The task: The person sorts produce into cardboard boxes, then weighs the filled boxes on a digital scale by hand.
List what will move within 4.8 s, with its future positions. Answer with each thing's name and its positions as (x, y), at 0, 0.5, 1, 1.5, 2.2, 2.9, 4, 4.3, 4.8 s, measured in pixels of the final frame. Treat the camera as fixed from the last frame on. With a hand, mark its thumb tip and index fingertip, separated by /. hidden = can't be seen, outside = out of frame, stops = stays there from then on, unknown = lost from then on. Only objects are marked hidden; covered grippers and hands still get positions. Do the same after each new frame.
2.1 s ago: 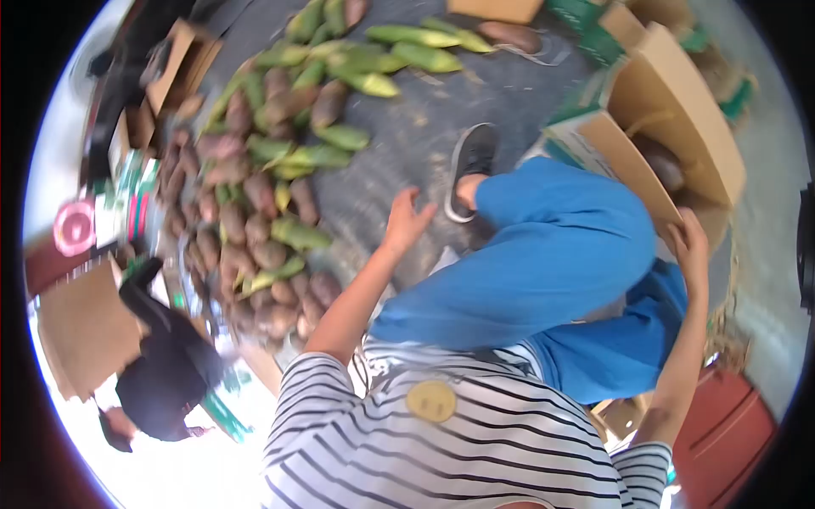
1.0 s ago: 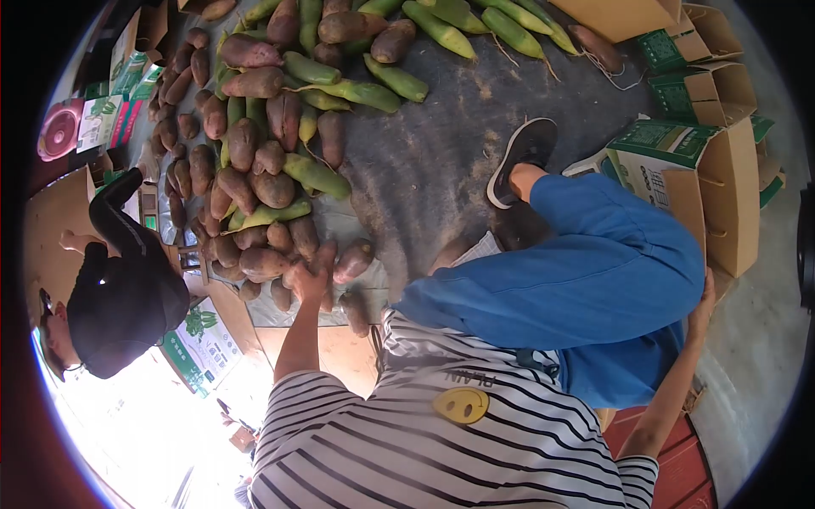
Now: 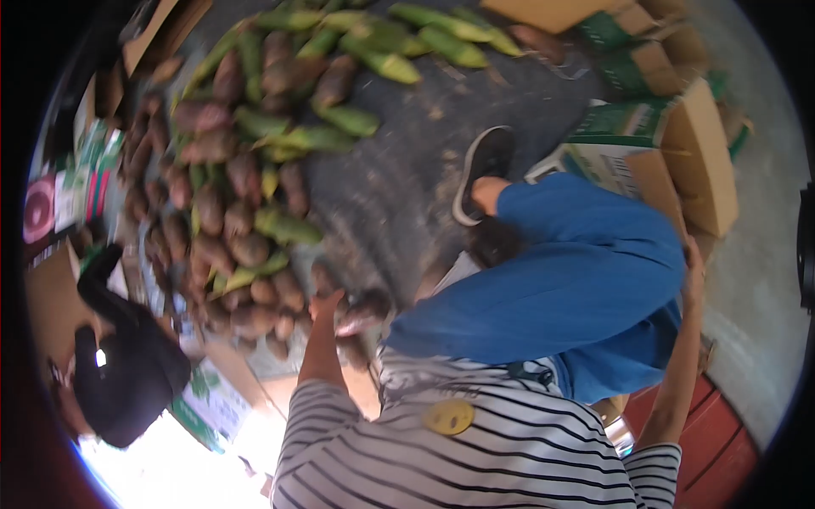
reddish-brown root vegetable: (323, 282) (397, 153) (603, 128) (603, 128) (603, 128) (603, 128) hidden hidden hidden
left hand: (342, 293)/(312, 296) (498, 196)/(467, 149) (704, 206)/(729, 179) (725, 283)/(738, 270) (694, 260)/(707, 245) (702, 258)/(720, 244) (729, 234)/(748, 204) (401, 219)/(392, 199) (373, 229)/(350, 203)
right hand: (677, 248)/(680, 237) (678, 251)/(682, 242) (677, 257)/(682, 248) (673, 244)/(669, 235) (655, 500)/(662, 484) (709, 362)/(707, 363) (700, 257)/(702, 250) (752, 275)/(765, 260) unknown

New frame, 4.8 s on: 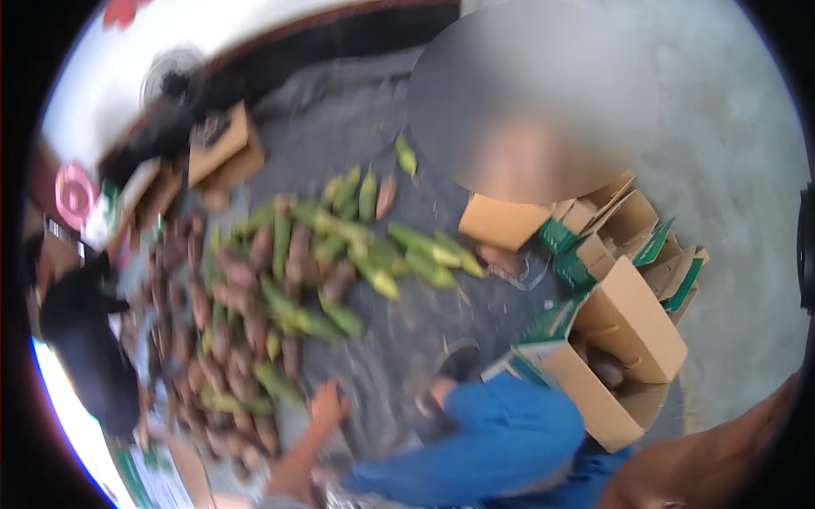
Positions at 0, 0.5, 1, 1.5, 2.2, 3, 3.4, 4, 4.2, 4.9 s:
green radish with long root: (313, 324) (313, 324) (321, 321) (426, 319) (613, 363) stops
left hand: (347, 400)/(332, 376) (305, 344)/(300, 344) (326, 310)/(319, 320) (441, 347)/(430, 319) (609, 367)/(631, 354) (626, 439)/(646, 434) (624, 436)/(643, 429) (621, 439)/(640, 433) (622, 438)/(640, 431) (622, 436)/(645, 426)
right hand: (580, 458)/(603, 412) (556, 434)/(569, 397) (507, 439)/(508, 415) (523, 441)/(527, 420) outside unknown

